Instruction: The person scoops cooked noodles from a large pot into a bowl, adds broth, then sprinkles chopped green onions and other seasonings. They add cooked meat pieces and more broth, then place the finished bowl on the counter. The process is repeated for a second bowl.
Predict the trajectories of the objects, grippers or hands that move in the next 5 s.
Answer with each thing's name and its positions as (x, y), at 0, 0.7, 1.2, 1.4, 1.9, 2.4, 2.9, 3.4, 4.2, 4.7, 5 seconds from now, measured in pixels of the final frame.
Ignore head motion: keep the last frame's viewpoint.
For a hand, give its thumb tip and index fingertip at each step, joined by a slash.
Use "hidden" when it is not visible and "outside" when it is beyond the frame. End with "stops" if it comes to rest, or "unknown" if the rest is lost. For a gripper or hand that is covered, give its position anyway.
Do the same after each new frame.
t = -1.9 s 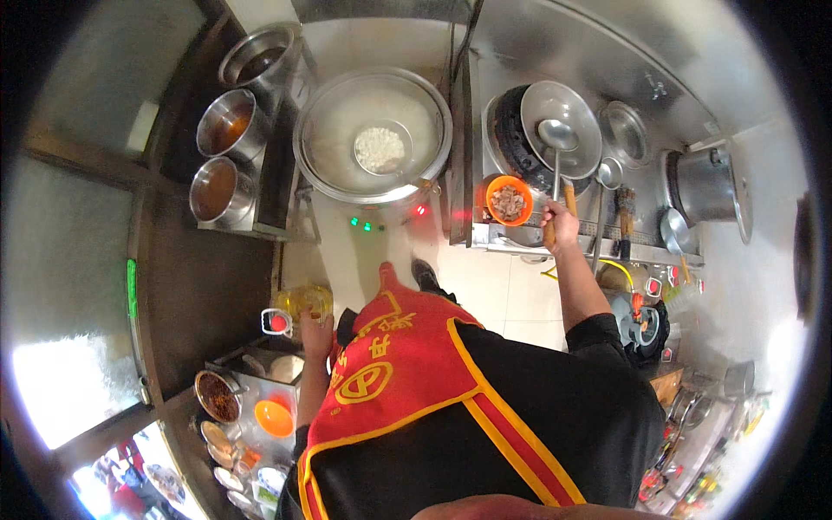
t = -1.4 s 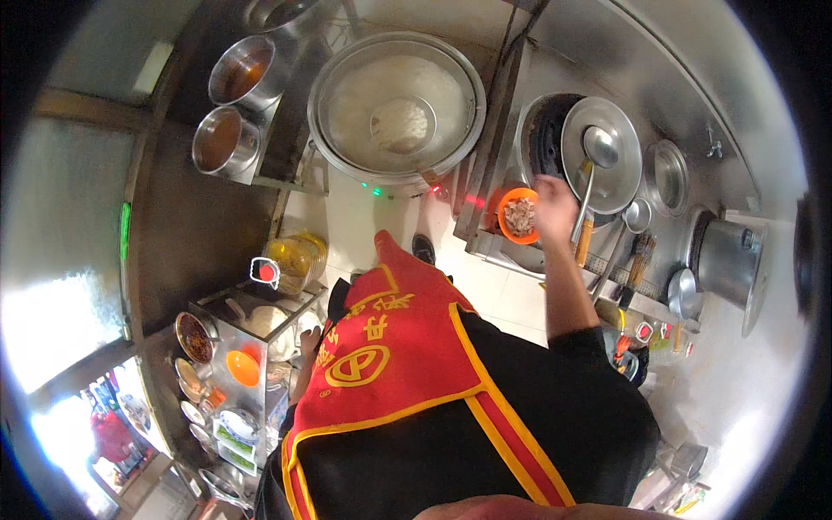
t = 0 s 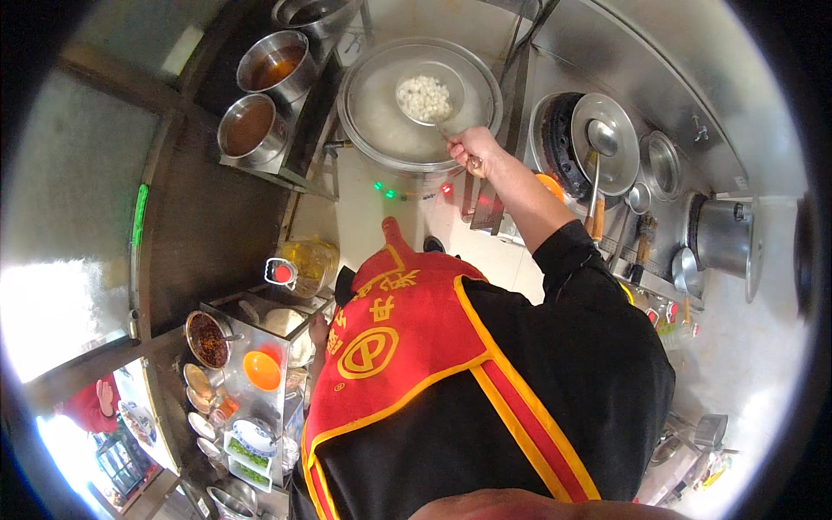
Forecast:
long-handled steel ladle: (598, 159) (598, 159) (596, 163) (598, 163) (566, 156) (460, 146) (478, 146) (481, 142) (479, 143) (462, 137) (468, 141)
perforated steel strainer basket: (428, 95) (437, 117) (442, 121) stops
left hand: (322, 314)/(323, 318) (326, 318)/(328, 322) (324, 292)/(323, 298) (325, 278)/(322, 284) (352, 239)/(348, 247) (348, 240)/(350, 247) (403, 145)/(402, 143) (438, 123)/(436, 121) (446, 124)/(445, 124) (381, 169)/(371, 171) (357, 209)/(347, 212)
right hand: (450, 140)/(450, 145) (447, 150)/(440, 153) (582, 217)/(587, 222) (579, 223)/(578, 226) (567, 247)/(572, 231) (494, 204)/(491, 202) (506, 232)/(501, 221) (514, 237)/(510, 219) (516, 234)/(512, 214) (507, 214)/(504, 195) (517, 223)/(515, 202)

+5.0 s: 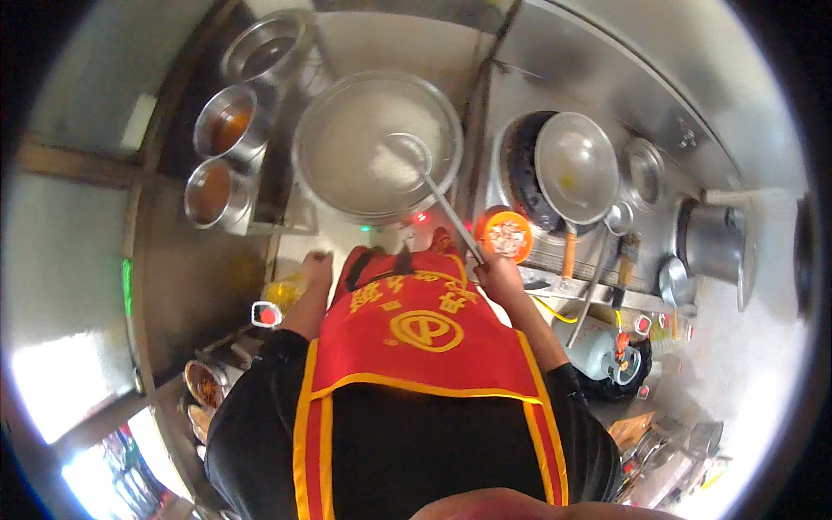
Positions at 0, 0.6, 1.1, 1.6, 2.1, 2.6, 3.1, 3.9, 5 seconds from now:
long-handled steel ladle: (429, 181) (572, 184) hidden hidden hidden hidden hidden hidden (568, 185)
perforated steel strainer basket: (399, 161) (399, 161) (399, 161) (400, 149) (398, 145) (402, 133) (383, 94) (374, 78) (384, 157)
blue and white patterned bowl: hidden (257, 467) (257, 467) (258, 468) (270, 480) (263, 377) (267, 305) (257, 312) (289, 265)
left hand: (329, 255)/(320, 258) (321, 324)/(322, 328) (331, 403)/(340, 404) (283, 462)/(281, 456) (303, 468)/(296, 459) (294, 378)/(285, 364) (279, 311)/(276, 298) (271, 318)/(270, 306) (287, 290)/(297, 277)
right hand: (479, 268)/(477, 246) (539, 203)/(539, 201) (434, 170)/(431, 185) (427, 154)/(427, 157) (432, 156)/(437, 158) (440, 145)/(441, 148) (479, 128)/(474, 133) (438, 81)/(442, 82) (434, 201)/(435, 208)

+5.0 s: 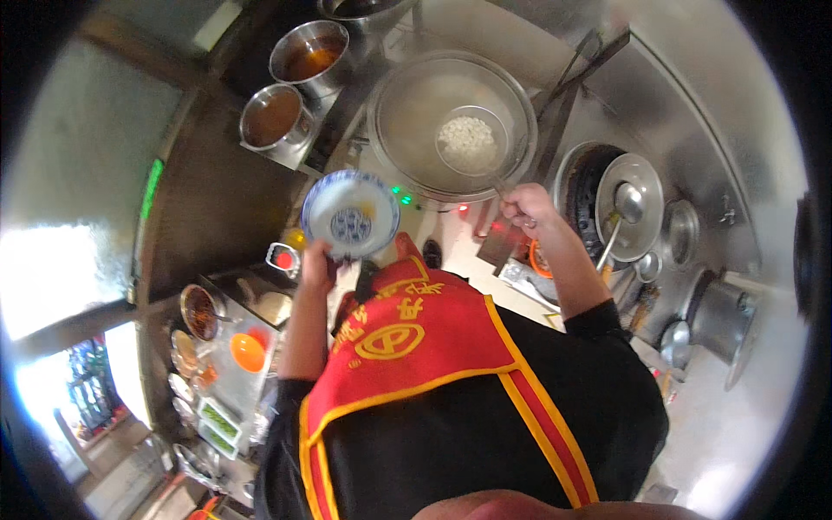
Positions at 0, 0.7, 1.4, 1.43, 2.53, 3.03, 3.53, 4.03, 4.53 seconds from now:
long-handled steel ladle: (618, 224) (618, 224) (618, 224) (618, 224) (618, 224) (618, 224) (618, 224) (617, 216) (402, 118)
perforated steel strainer basket: (471, 140) (495, 50) (512, 6) (509, 1) outside (488, 78) (460, 143) (526, 182) (526, 182)
blue and white patterned bowl: (350, 216) (447, 133) (439, 108) (439, 107) (449, 88) (367, 152) (317, 212) (322, 200) (305, 203)
left hand: (329, 241)/(342, 231) (451, 137)/(457, 131) (436, 129)/(438, 116) (435, 128)/(442, 113) (427, 98)/(456, 86) (340, 174)/(360, 158) (297, 247)/(305, 231) (303, 235)/(317, 215) (299, 236)/(307, 218)
right hand: (507, 199)/(506, 205) (487, 231)/(519, 198) (491, 222)/(539, 193) (492, 219)/(540, 191) (511, 181)/(565, 132) (517, 152)/(512, 152) (495, 183)/(492, 189) (582, 275)/(579, 281) (472, 190)/(453, 191)

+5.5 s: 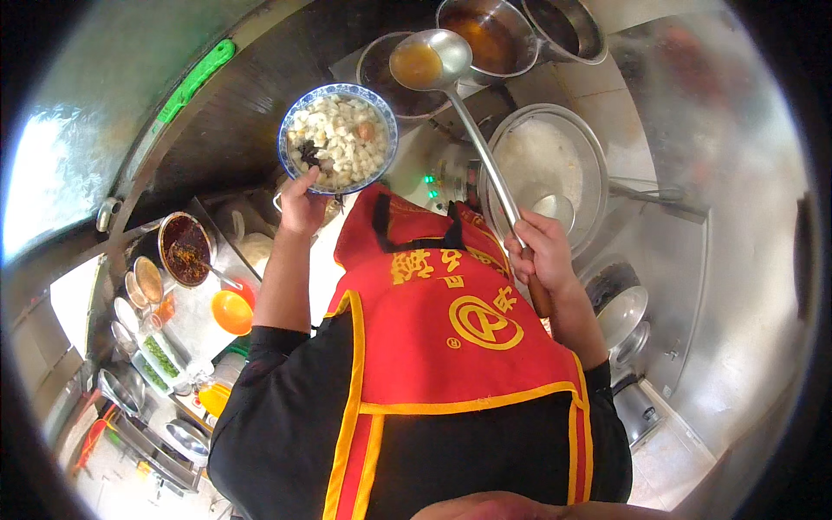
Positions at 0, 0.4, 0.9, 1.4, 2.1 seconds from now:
long-handled steel ladle: (468, 123) (449, 127) (480, 94) (529, 75) (545, 81)
blue and white patterned bowl: (338, 139) (370, 107) (342, 103) (360, 92) (421, 58)
left hand: (311, 167)/(317, 150) (342, 128)/(351, 114) (310, 127)/(321, 116) (323, 117)/(332, 100) (392, 70)/(390, 62)
right hand: (517, 220)/(501, 216) (534, 260)/(513, 249) (531, 235)/(535, 208) (535, 154)/(531, 161) (578, 222)/(556, 203)

